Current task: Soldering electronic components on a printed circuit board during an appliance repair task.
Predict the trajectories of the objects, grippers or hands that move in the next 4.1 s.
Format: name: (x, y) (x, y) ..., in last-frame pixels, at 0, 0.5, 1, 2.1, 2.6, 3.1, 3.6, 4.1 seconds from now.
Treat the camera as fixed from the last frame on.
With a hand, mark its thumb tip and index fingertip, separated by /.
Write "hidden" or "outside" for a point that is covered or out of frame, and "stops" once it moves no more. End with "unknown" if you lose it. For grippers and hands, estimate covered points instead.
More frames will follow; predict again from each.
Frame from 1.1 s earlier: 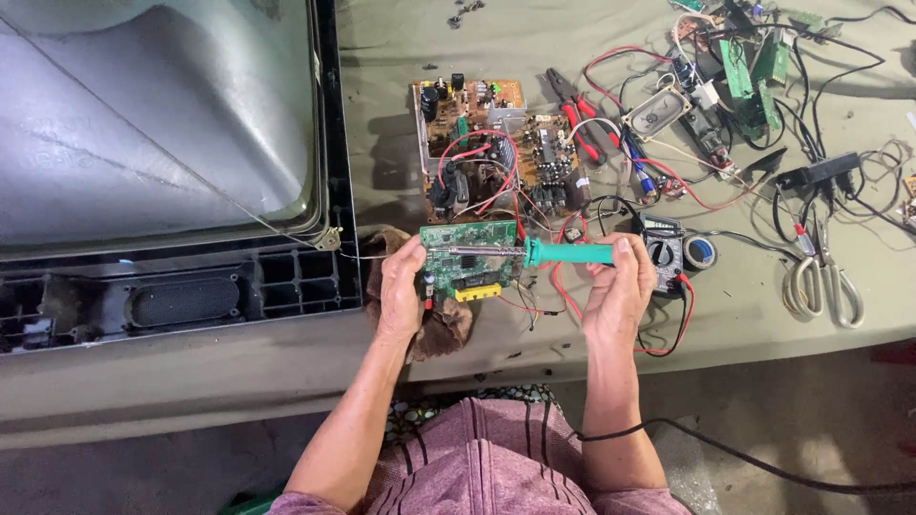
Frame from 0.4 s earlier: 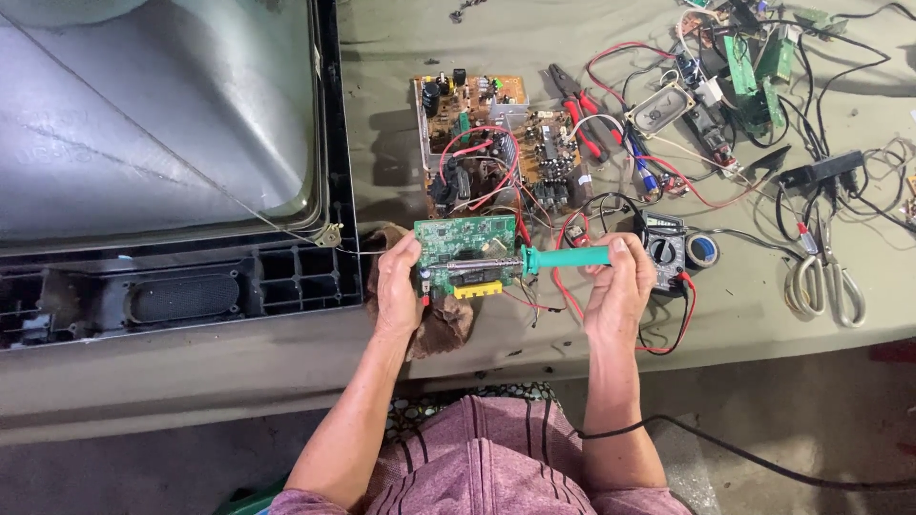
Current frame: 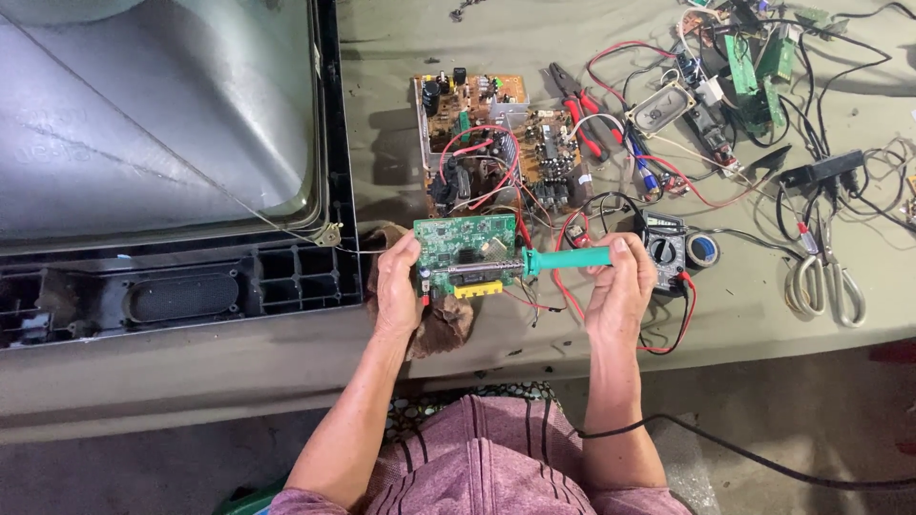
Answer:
green circuit board with yellow ports: (467, 256) (467, 255) (466, 255) (465, 260) (466, 317) (457, 322) (481, 381) (472, 390)
soldering iron with teal handle: (540, 260) (538, 261) (539, 258) (621, 194) (607, 201) (599, 201) stops
left hand: (418, 249)/(417, 230) (418, 247)/(417, 229) (417, 246)/(417, 229) (417, 246)/(414, 229) (416, 292)/(414, 284) (396, 317)/(414, 293) (420, 371)/(410, 347) (408, 388)/(401, 364)
right hand: (617, 243)/(599, 249) (614, 241)/(596, 248) (618, 238)/(600, 245) (644, 238)/(638, 225) (620, 255)/(629, 233) (571, 299)/(561, 275) (523, 336)/(504, 332) (510, 340)/(494, 342)

